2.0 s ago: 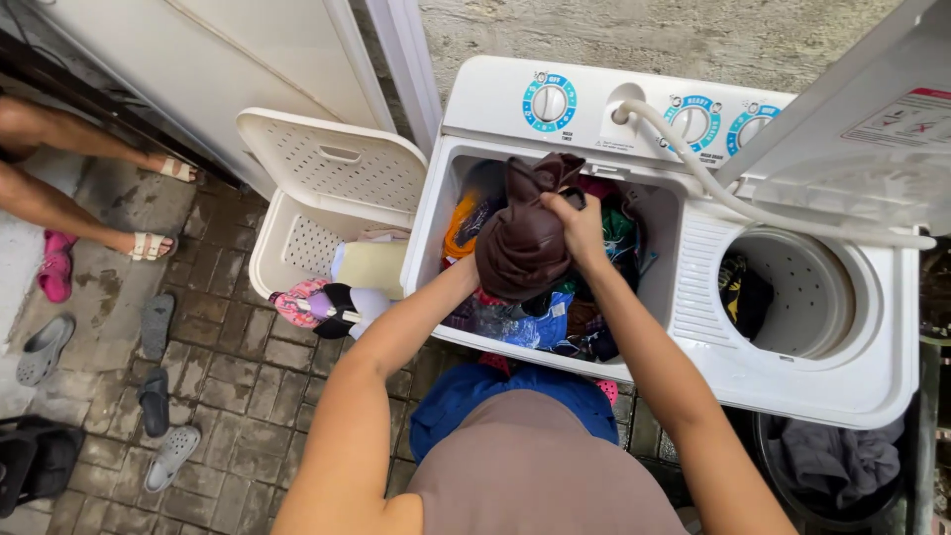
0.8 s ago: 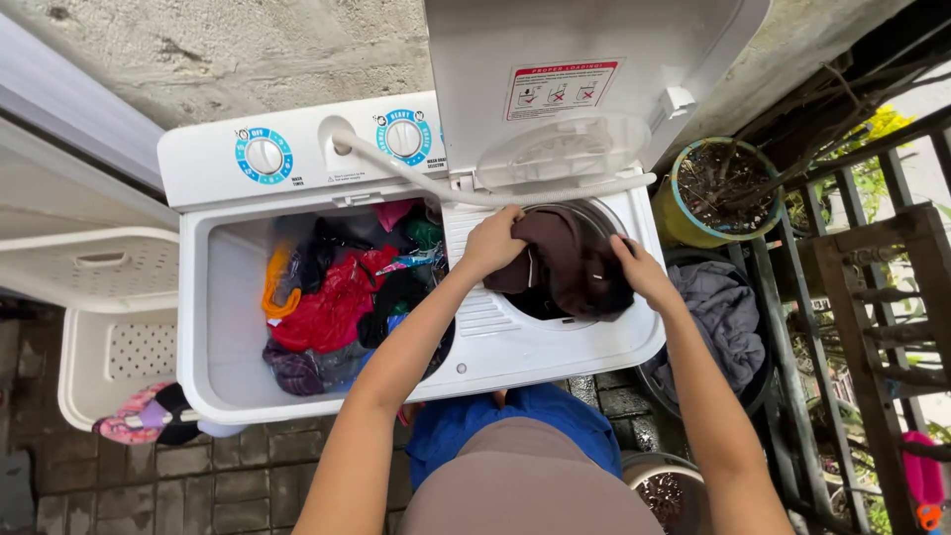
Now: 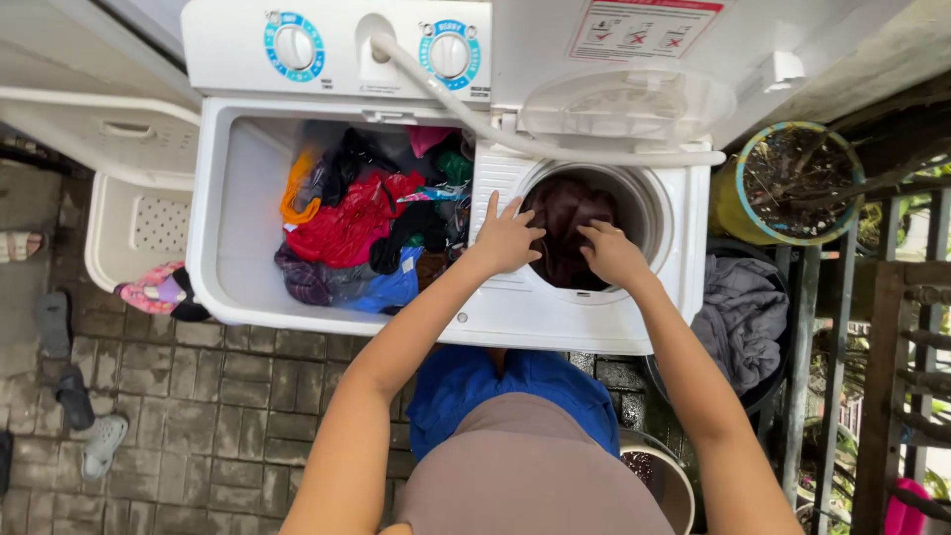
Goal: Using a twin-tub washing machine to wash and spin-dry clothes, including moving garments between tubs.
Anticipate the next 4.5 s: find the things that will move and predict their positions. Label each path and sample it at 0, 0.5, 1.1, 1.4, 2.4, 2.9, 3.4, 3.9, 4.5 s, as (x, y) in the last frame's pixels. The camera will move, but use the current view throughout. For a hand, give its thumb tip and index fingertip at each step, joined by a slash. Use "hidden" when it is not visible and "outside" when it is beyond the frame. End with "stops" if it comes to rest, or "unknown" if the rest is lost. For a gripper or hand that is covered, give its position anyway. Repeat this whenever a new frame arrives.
black garment with light grey lining: (354, 160) (354, 160) (346, 162) (341, 181) (278, 172) (313, 204) (309, 247) (258, 241) (271, 231)
left hand: (538, 260)/(543, 234) (402, 263)/(379, 220) (340, 246)/(327, 231) (352, 253)/(340, 239) (327, 194)/(322, 177) (270, 182)/(294, 172) (295, 228)/(276, 174) (255, 213)/(240, 193) (174, 193)/(175, 183)
right hand: (587, 254)/(581, 229) (427, 246)/(421, 219) (345, 207)/(338, 182) (346, 217)/(356, 203) (218, 155)/(225, 157) (373, 231)/(370, 187) (311, 210)/(303, 196) (296, 209)/(302, 204) (346, 218)/(352, 196)

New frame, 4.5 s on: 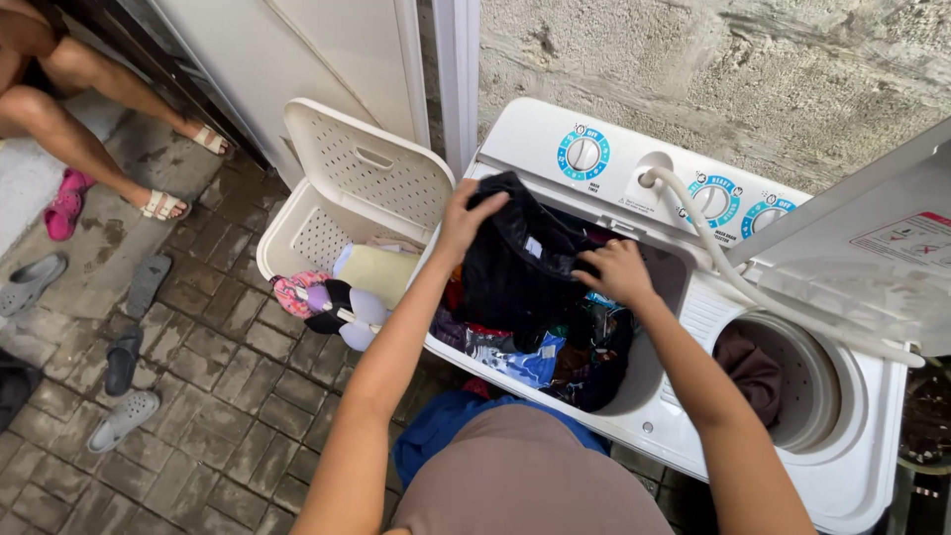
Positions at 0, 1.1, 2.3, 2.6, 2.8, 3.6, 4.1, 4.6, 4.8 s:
black garment with light grey lining: (523, 260) (539, 220) (611, 300) (729, 363) (794, 388) (722, 388) (706, 388) (711, 373) (711, 373)
left hand: (506, 199)/(503, 193) (551, 279)/(499, 224) (590, 278)/(623, 288) (679, 327)/(686, 323) (709, 361)/(709, 329) (675, 386)/(693, 339) (656, 396)/(668, 357) (703, 372)/(730, 345) (602, 313)/(622, 287)
right hand: (574, 275)/(583, 260) (559, 195)/(545, 181) (648, 280)/(614, 276) (799, 371)/(789, 381) (876, 387)/(907, 416) (694, 419)/(735, 364) (691, 425)/(718, 366) (698, 349)/(699, 339) (603, 302)/(604, 293)

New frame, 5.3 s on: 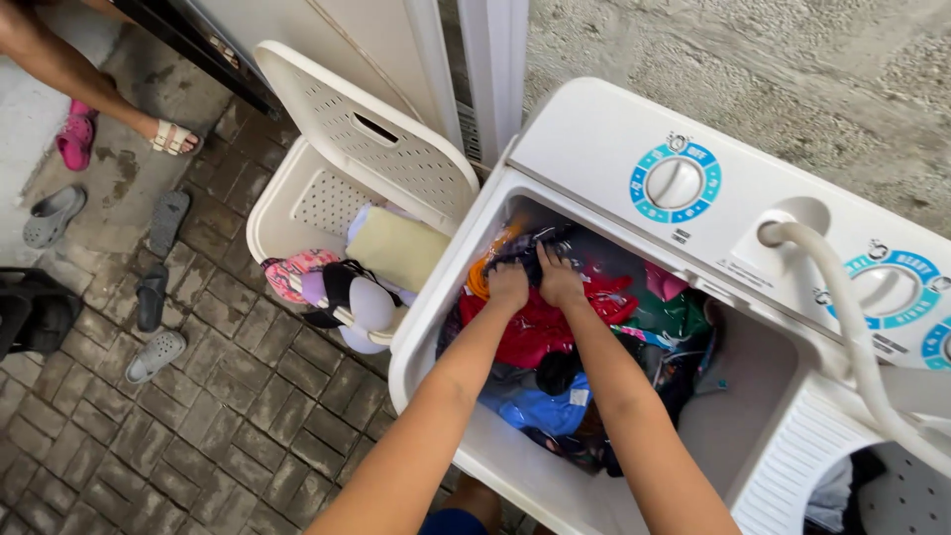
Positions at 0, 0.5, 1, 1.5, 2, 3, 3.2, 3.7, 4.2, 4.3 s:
dark navy-black garment: (532, 250) (560, 273) (613, 232) (585, 296) (567, 270) (644, 318) (808, 407) outside outside outside
left hand: (519, 277)/(518, 263) (545, 306)/(545, 270) (601, 312)/(547, 224) (577, 312)/(605, 277) (521, 246)/(554, 238) (631, 285)/(648, 279) (771, 416)/(817, 398) outside outside outside
right hand: (544, 279)/(538, 240) (565, 285)/(564, 274) (685, 235)/(659, 219) (634, 279)/(586, 280) (625, 270)/(608, 259) (702, 376)/(703, 368) (897, 414)/(875, 407) outside outside outside

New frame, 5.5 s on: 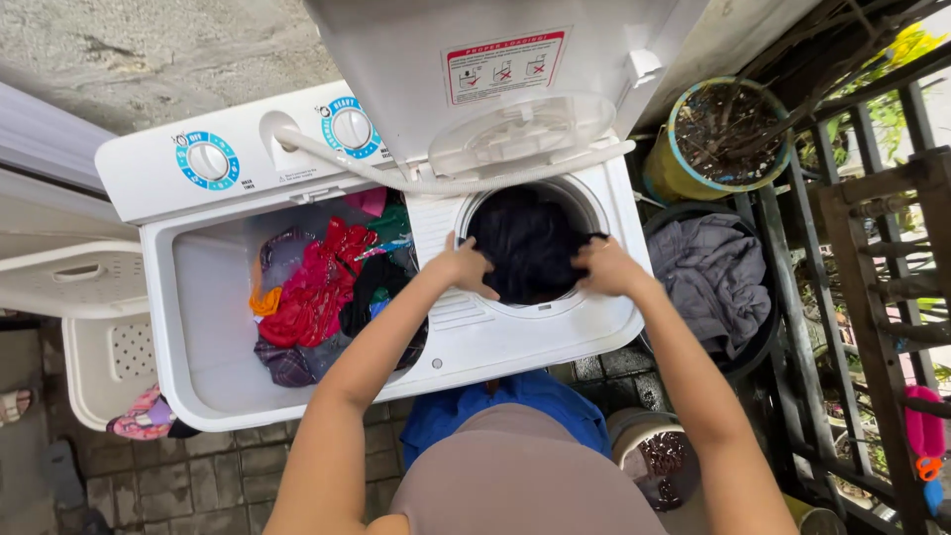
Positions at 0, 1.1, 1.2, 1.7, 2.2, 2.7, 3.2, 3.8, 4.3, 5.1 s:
dark navy-black garment: (528, 245) (493, 262) stops
small black garment: (371, 290) (371, 290) (371, 290) (389, 299) (360, 279) (499, 258) (501, 241) hidden hidden hidden
brown garment: (388, 329) (388, 329) (388, 329) (388, 329) (388, 329) (388, 329) (388, 329) (407, 329) (414, 342) (270, 302)
left hand: (498, 292)/(499, 263) (510, 279)/(511, 252) (457, 272)/(457, 245) (371, 334)/(361, 317) (321, 295)/(325, 277) (469, 267)/(477, 244) (431, 287)/(438, 276) (391, 366)/(400, 338) (381, 336)/(384, 334) (338, 327)/(290, 275)
right hand: (573, 275)/(569, 257) (499, 249)/(499, 233) (452, 250)/(451, 236) (397, 306)/(412, 282) (383, 265)/(376, 270) (541, 257)/(541, 256) (462, 273)/(462, 264) (411, 340)/(407, 320) (415, 340)/(422, 325) (229, 300)/(251, 288)

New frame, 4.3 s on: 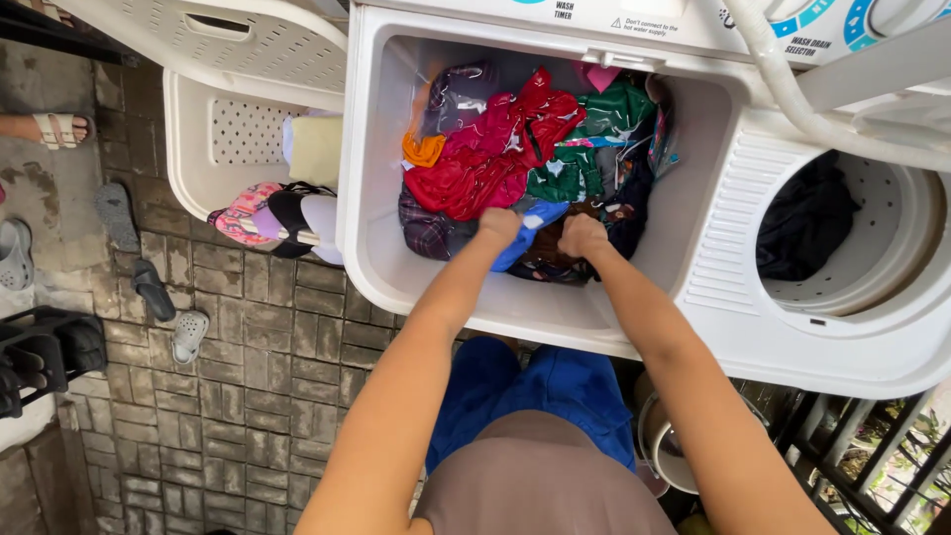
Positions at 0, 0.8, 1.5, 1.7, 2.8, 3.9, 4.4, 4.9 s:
brown garment: (553, 242) (583, 189) (553, 171) (541, 158) (540, 191) outside outside outside
left hand: (513, 220)/(513, 218) (567, 226)/(537, 138) (523, 128)/(540, 127) (479, 112)/(507, 88) (567, 95)/(583, 104) (905, 196)/(910, 170) outside outside
right hand: (558, 243)/(568, 228) (621, 197)/(685, 199) (616, 116)/(540, 106) (637, 107)/(570, 81) (534, 234)/(547, 202) outside outside outside

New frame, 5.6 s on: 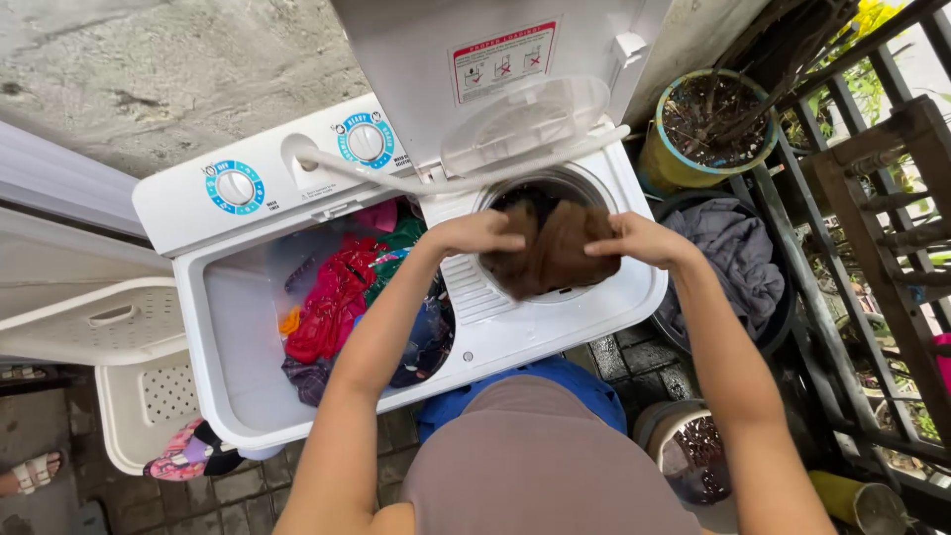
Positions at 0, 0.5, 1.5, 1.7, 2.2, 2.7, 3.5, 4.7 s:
brown garment: (553, 248) (548, 233) (545, 266) (525, 234) stops
navy patterned garment: (428, 334) (428, 334) (428, 334) (428, 334) (473, 340) (462, 338) (311, 281) (349, 263)
left hand: (518, 240)/(498, 226) (529, 245)/(517, 225) (528, 299)/(518, 278) (482, 282)/(488, 273) (466, 382)/(463, 367) (456, 318)/(462, 323) (272, 268)/(275, 261) (318, 256)/(317, 237)
right hand: (598, 233)/(595, 227) (564, 222)/(580, 211) (547, 297)/(560, 252) (483, 280)/(488, 271) (494, 336)/(495, 326) (475, 333)/(461, 287) (337, 274)/(333, 255) (372, 285)/(384, 240)

